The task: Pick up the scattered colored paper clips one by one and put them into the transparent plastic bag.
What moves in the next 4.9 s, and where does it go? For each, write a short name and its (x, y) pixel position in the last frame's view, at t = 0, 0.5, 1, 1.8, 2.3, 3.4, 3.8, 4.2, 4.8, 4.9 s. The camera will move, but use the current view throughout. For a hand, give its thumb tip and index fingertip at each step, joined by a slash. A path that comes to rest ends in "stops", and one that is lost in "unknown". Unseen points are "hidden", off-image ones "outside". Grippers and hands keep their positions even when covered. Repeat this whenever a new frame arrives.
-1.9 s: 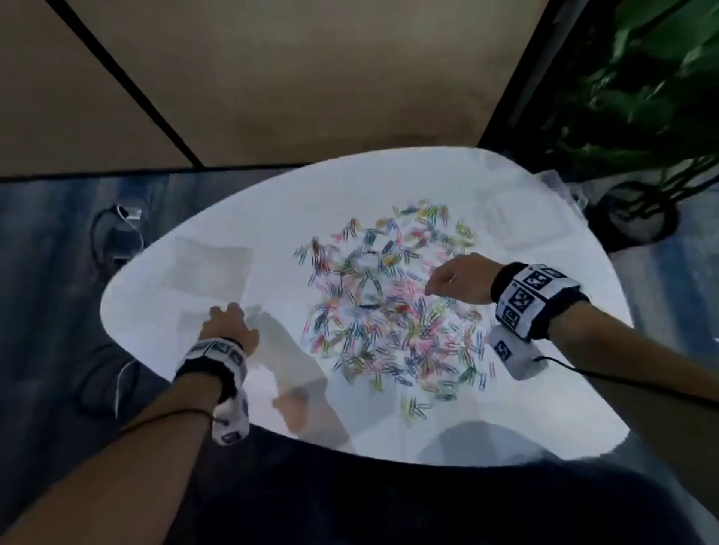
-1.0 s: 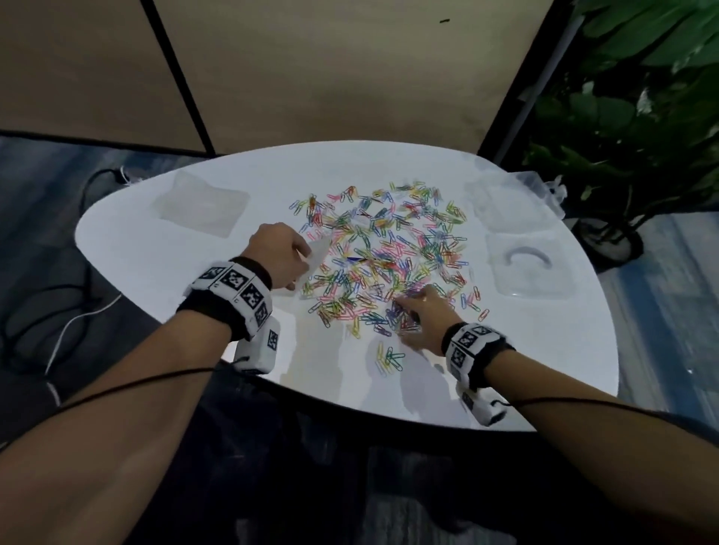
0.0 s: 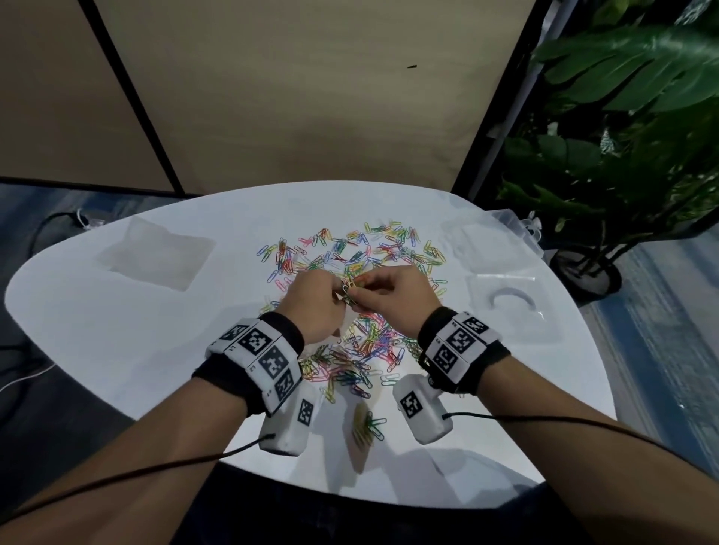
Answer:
small transparent plastic bag: (340, 321) (349, 322) (352, 301) (346, 313) (346, 338) (340, 304) (351, 301) (351, 321) (353, 333) (355, 335)
pinch of colored paper clips: (345, 290) (352, 303) hidden hidden hidden hidden hidden hidden hidden hidden
pinch of colored paper clips: hidden hidden hidden hidden hidden (376, 341) (414, 271) (370, 283) (371, 290) hidden
left hand: (336, 299)/(345, 311) (341, 282)/(354, 281) (333, 277)/(347, 273) (336, 287)/(347, 282) (359, 293)/(364, 291) (322, 279)/(335, 273) (338, 279)/(349, 274) (351, 283)/(362, 278) (359, 283)/(370, 279) (358, 284)/(369, 279)
right hand: (354, 292)/(357, 289) (370, 301)/(351, 297) (445, 373)/(440, 330) (406, 319)/(410, 320) (367, 301)/(366, 299) (389, 338)/(382, 342) (414, 278)/(414, 274) (375, 288)/(376, 285) (371, 299)/(377, 302) (373, 302)/(374, 299)

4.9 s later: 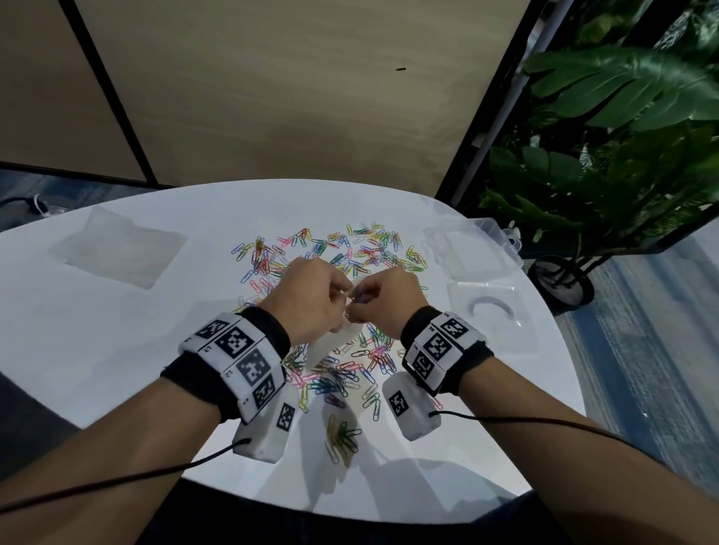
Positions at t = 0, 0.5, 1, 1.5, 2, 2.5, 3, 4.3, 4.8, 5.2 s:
small transparent plastic bag: (331, 342) (343, 322) (337, 320) (328, 320) (340, 323) (331, 333) (326, 317) (329, 332) (324, 333) (321, 307)
left hand: (337, 289)/(349, 284) (330, 291)/(342, 286) (324, 289)/(335, 281) (313, 290)/(328, 287) (330, 297)/(344, 296) (326, 293)/(336, 287) (305, 287)/(319, 280) (327, 292)/(336, 284) (322, 286)/(334, 282) (299, 278)/(313, 274)
right hand: (351, 308)/(353, 305) (392, 326)/(385, 318) (382, 416)/(398, 344) (377, 346)/(368, 346) (376, 272)/(372, 267) (367, 300)/(349, 296) (392, 422)/(407, 368) (359, 298)/(356, 294) (351, 300)/(332, 302) (362, 371)/(373, 307)

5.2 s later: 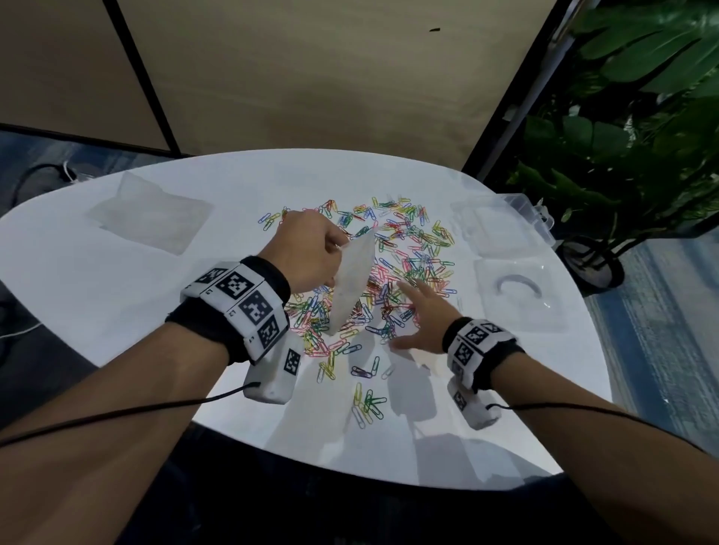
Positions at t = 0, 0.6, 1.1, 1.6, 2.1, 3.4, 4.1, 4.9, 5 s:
small transparent plastic bag: (353, 276) (353, 280) (357, 302) (353, 308) (356, 281) (356, 282) (352, 304) (305, 274) (268, 284)
pinch of colored paper clips: hidden (406, 302) (381, 262) (367, 263) hidden hidden hidden hidden hidden
left hand: (331, 247)/(344, 243) (335, 251)/(349, 245) (361, 258)/(373, 260) (362, 255)/(365, 248) (339, 249)/(352, 246) (331, 255)/(342, 264) (347, 255)/(363, 257) (270, 237)/(291, 232) (236, 245)/(256, 238)
right hand: (388, 343)/(399, 280) (411, 302)/(406, 299) (388, 257)/(377, 256) (379, 279)/(363, 268) (421, 330)/(430, 294) (412, 282)/(413, 280) (376, 273)/(361, 270) (366, 430)/(363, 346) (354, 410)/(353, 336)

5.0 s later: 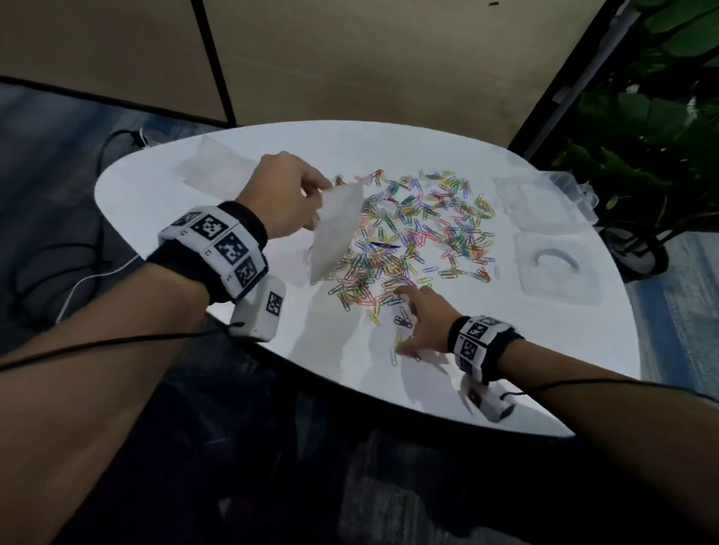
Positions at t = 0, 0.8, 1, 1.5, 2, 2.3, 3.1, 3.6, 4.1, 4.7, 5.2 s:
small transparent plastic bag: (335, 229) (328, 253) (342, 251) (337, 274) (333, 250) (331, 250) (329, 253) (339, 259) (335, 268) (318, 246) (298, 239)
left hand: (312, 193)/(327, 189) (318, 238)/(331, 238) (334, 235)/(344, 234) (353, 234)/(359, 228) (321, 220)/(337, 220) (316, 223)/(332, 219) (315, 223)/(329, 219) (333, 229)/(349, 231) (340, 226)/(356, 223) (298, 213)/(312, 207) (270, 209)/(285, 202)
right hand: (395, 352)/(396, 290) (409, 256)/(407, 254) (393, 223)/(391, 217) (363, 247)/(362, 243) (399, 346)/(422, 305) (374, 349)/(389, 309) (391, 269)/(385, 274) (373, 219)/(374, 213) (362, 247)/(355, 256) (389, 368)/(408, 330) (342, 293)/(346, 268)

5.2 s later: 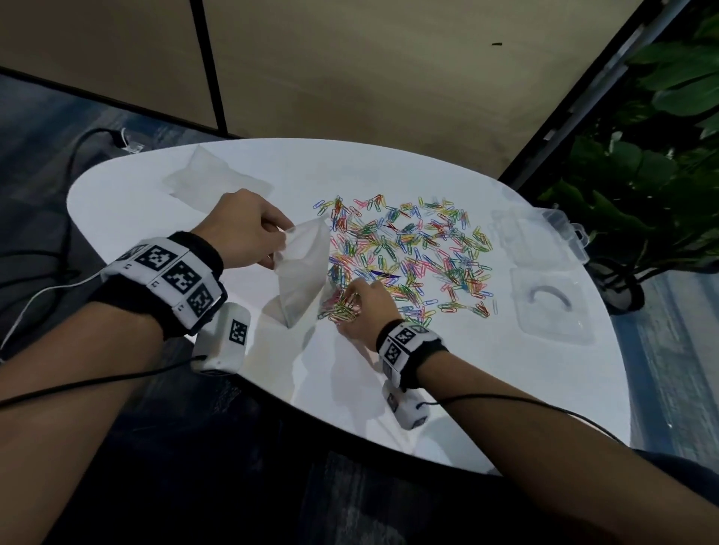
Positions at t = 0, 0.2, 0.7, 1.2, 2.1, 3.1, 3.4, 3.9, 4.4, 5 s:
small transparent plastic bag: (301, 270) (301, 266) (318, 271) (338, 293) (309, 256) (347, 271) (334, 287) (333, 291) (336, 263) (341, 268)
left hand: (273, 237)/(289, 229) (273, 234)/(289, 227) (308, 238)/(322, 234) (350, 245)/(359, 245) (283, 228)/(299, 225) (337, 251)/(349, 245) (343, 246)/(355, 240) (347, 248)/(359, 243) (315, 231)/(330, 230) (329, 241)/(343, 237)
right hand: (341, 325)/(346, 298) (340, 305)/(328, 296) (387, 258)/(387, 258) (359, 264)/(358, 258) (352, 293)/(335, 289) (401, 244)/(401, 239) (370, 239)/(372, 233) (361, 265)/(353, 263) (386, 264)/(375, 265) (417, 325)/(398, 307)

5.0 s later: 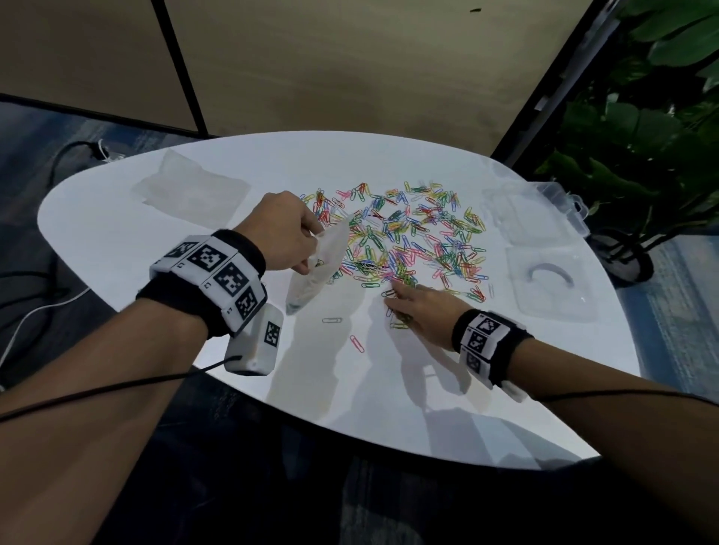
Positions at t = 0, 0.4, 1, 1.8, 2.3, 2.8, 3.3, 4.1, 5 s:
small transparent plastic bag: (319, 264) (329, 273) (321, 284) (323, 268) (328, 270) (346, 281) (343, 293) (343, 267) (345, 268)
left hand: (302, 237)/(319, 231) (316, 247)/(333, 243) (323, 245)/(343, 248) (308, 241)/(326, 238) (314, 245)/(333, 241) (338, 256)/(352, 251) (363, 254)/(372, 254) (329, 244)/(342, 239) (330, 248)/(345, 243)
right hand: (408, 316)/(387, 299) (408, 285)/(403, 288) (349, 256)/(341, 250) (361, 374)/(341, 330) (418, 330)/(399, 296) (416, 275)/(418, 272) (375, 257)/(380, 257) (387, 313)/(406, 274) (405, 240)/(403, 234)

